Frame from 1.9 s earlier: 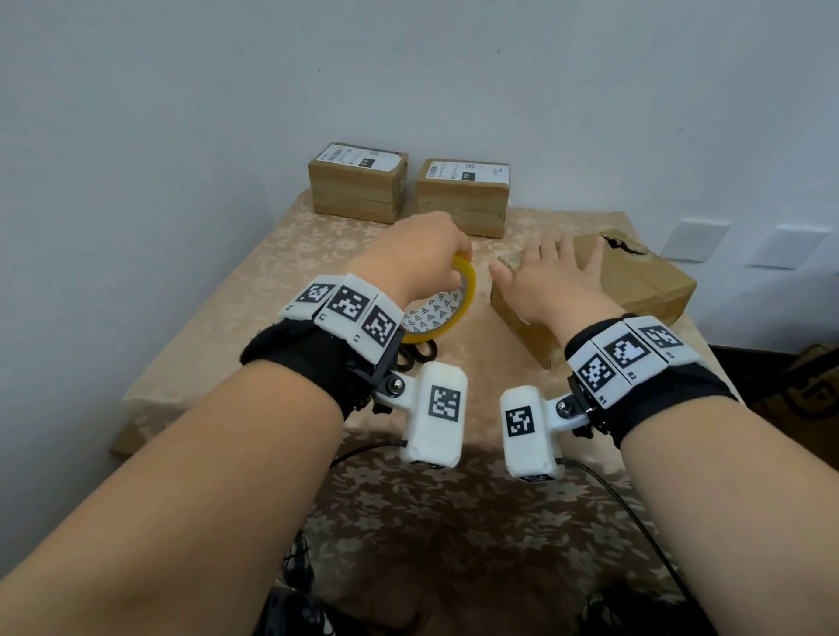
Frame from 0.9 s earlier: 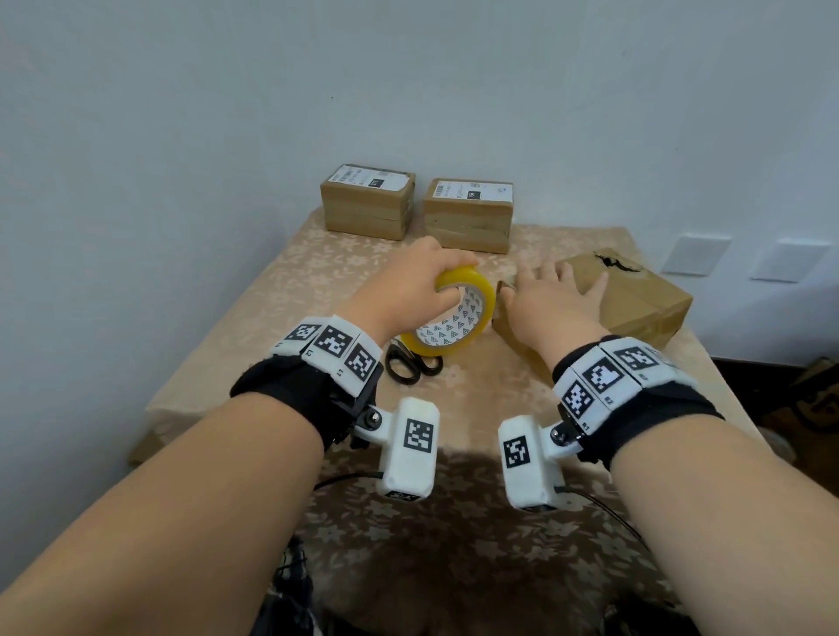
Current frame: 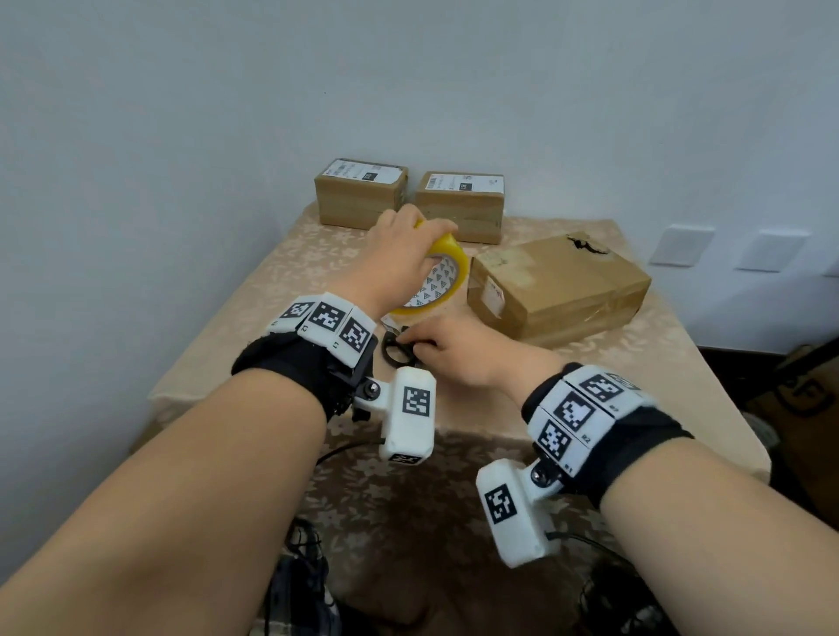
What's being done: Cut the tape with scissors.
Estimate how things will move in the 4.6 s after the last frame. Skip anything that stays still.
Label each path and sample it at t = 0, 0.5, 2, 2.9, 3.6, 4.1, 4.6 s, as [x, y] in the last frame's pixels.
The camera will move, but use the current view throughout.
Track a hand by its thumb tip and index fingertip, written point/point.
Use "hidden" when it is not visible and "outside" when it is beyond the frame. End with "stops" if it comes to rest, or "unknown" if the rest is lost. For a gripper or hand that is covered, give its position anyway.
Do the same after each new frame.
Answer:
yellow packing tape roll: [429, 273] [422, 279] [409, 303] [401, 310] [394, 323] [382, 315] [374, 321]
black-handled scissors: [397, 341] [442, 350] [465, 242] [480, 235] [523, 377] [472, 344] [461, 337]
left hand: [436, 249]/[453, 217] [428, 259]/[444, 225] [444, 258]/[412, 269] [430, 281]/[415, 279] [424, 281]/[424, 289] [404, 273]/[400, 283] [403, 281]/[392, 287]
right hand: [418, 346]/[404, 355] [454, 351]/[468, 345] [468, 263]/[485, 236] [471, 261]/[492, 236] [498, 366]/[508, 402] [449, 328]/[468, 377] [429, 314]/[449, 370]

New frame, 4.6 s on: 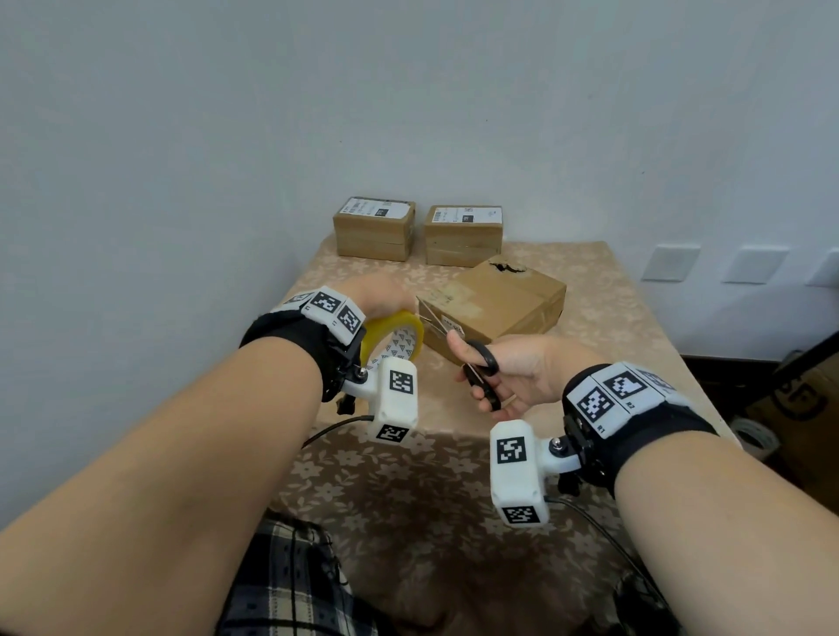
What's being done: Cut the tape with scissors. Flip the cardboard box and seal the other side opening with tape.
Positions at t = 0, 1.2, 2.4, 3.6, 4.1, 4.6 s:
yellow packing tape roll: [392, 341] [451, 332] [446, 336] [377, 323] [403, 322] [432, 322]
black-handled scissors: [468, 351] [526, 329] [519, 335] [446, 365] stops
brown cardboard box with torn patch: [493, 303] [493, 303] [493, 303] [493, 303] [529, 290] [534, 301]
left hand: [416, 306]/[406, 312] [466, 300]/[450, 296] [462, 293]/[452, 296] [396, 274]/[401, 269] [391, 256]/[395, 250] [458, 282]/[465, 276]
right hand: [440, 334]/[459, 381] [504, 324]/[526, 356] [489, 337]/[533, 363] [463, 371]/[461, 357] [479, 300]/[477, 269] [480, 262]/[488, 245]

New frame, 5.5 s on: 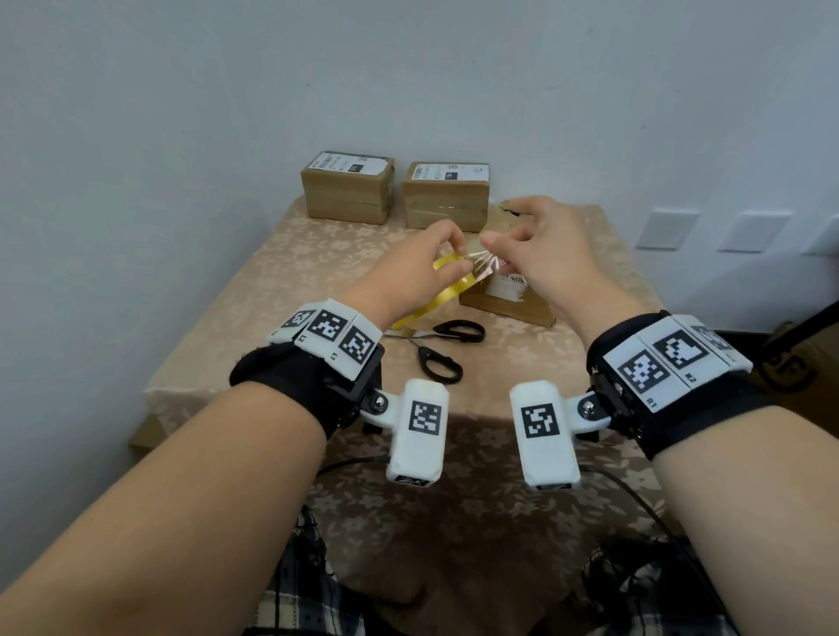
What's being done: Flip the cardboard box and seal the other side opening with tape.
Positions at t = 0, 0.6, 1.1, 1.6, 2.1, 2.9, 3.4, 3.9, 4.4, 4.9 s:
yellow packing tape roll: [433, 290] [428, 304] [437, 287] [392, 272] [341, 282] [341, 282] [341, 282] [341, 282] [341, 282] [332, 282]
brown cardboard box with torn patch: [522, 269] [522, 269] [522, 269] [522, 269] [516, 259] [513, 278] [517, 260] [503, 275] [501, 275] [486, 263]
left hand: [470, 259]/[461, 253] [459, 248]/[456, 252] [459, 244]/[451, 248] [407, 242]/[400, 244] [393, 278]/[396, 230] [452, 265]/[445, 235] [482, 286]/[483, 265] [495, 273]/[492, 282] [497, 294]/[498, 281] [400, 284]/[370, 252]
right hand: [481, 232]/[493, 207] [470, 254]/[472, 242] [470, 246]/[483, 250] [522, 219]/[512, 251] [522, 280]/[516, 250] [590, 283]/[542, 256] [497, 271]/[502, 267] [530, 269]/[510, 273] [508, 271]/[509, 272] [497, 274]/[497, 260]

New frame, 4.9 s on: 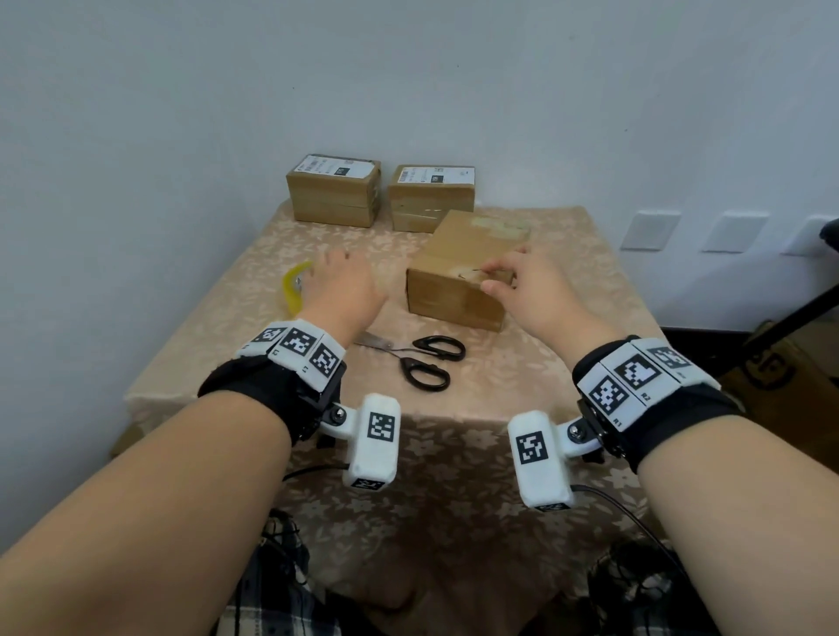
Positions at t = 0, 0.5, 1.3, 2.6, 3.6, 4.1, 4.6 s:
yellow packing tape roll: [315, 286] [384, 196] [466, 251] [551, 300] [566, 282] [563, 283] [556, 296]
left hand: [386, 287]/[355, 255] [400, 218]/[393, 206] [481, 236]/[475, 242] [478, 236]/[481, 244] [444, 229]/[451, 242] [448, 233]/[454, 240] [424, 234]/[431, 247]
right hand: [482, 277]/[482, 263] [470, 225]/[486, 202] [498, 208]/[506, 216] [506, 236]/[526, 258] [509, 230]/[550, 231] [532, 242]/[553, 243] [516, 244]/[543, 254]

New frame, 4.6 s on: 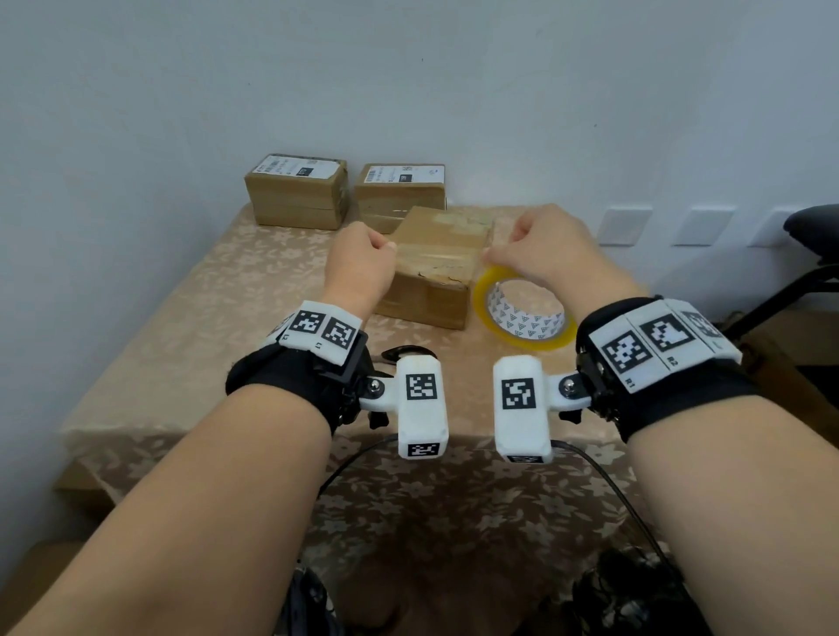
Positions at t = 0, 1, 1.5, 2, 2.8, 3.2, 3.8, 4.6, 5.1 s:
yellow packing tape roll: [526, 306] [531, 309] [531, 310] [535, 316] [497, 318] [480, 309] [397, 282] [400, 279] [386, 288]
brown cardboard box with torn patch: [434, 265] [434, 265] [432, 264] [454, 260] [493, 251] [500, 245] [495, 265] [520, 289] [516, 287]
left hand: [389, 239]/[397, 252] [397, 252]/[404, 260] [459, 288]/[454, 262] [464, 286]/[451, 256] [458, 271]/[462, 256] [454, 221]/[436, 240] [423, 263]/[420, 229] [435, 245]/[422, 224] [426, 270]/[415, 235]
right hand: [485, 247]/[513, 257] [491, 261]/[520, 267] [486, 263]/[518, 268] [507, 251]/[525, 276] [470, 263]/[472, 264] [476, 251]/[471, 253] [470, 271]/[463, 222] [462, 266]/[457, 231] [455, 253]/[466, 246]

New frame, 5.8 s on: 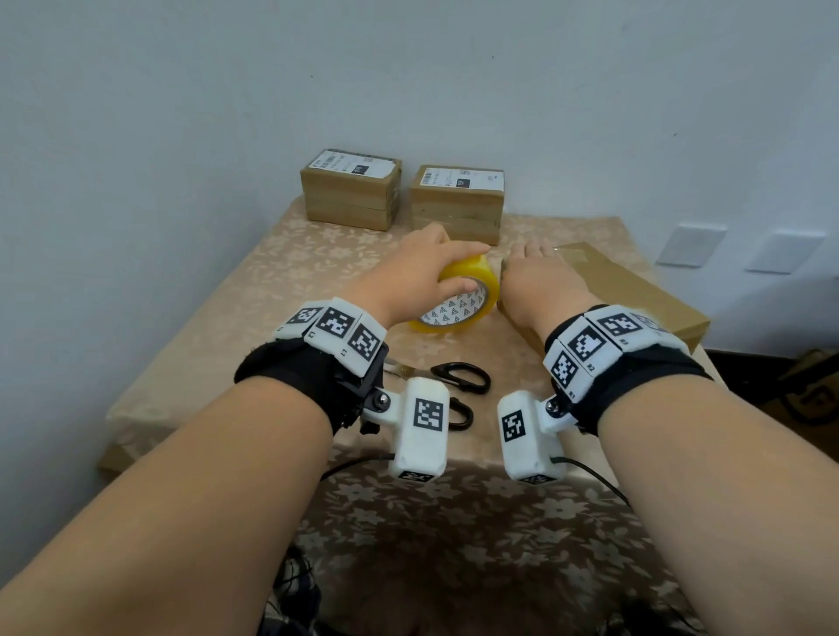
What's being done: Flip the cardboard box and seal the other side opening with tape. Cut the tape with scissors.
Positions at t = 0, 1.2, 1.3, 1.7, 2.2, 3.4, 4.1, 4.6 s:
yellow packing tape roll: [454, 291] [450, 294] [448, 292] [438, 291] [437, 291] [420, 293] stops
black-handled scissors: [434, 380] [500, 364] [531, 352] [586, 323] [528, 343] [529, 304] [522, 305] [521, 302]
left hand: [475, 278]/[485, 238] [457, 273]/[473, 242] [455, 270]/[471, 241] [441, 264]/[451, 239] [439, 262]/[447, 239] [451, 261]/[446, 281] [451, 258]/[436, 266] [457, 262]/[442, 270]
right hand: [516, 269]/[524, 236] [512, 363]/[495, 329] [546, 349]/[538, 331] [542, 301]/[574, 347] [485, 307]/[516, 349] [506, 297]/[512, 318] [499, 301]/[505, 316] [496, 296]/[507, 312]

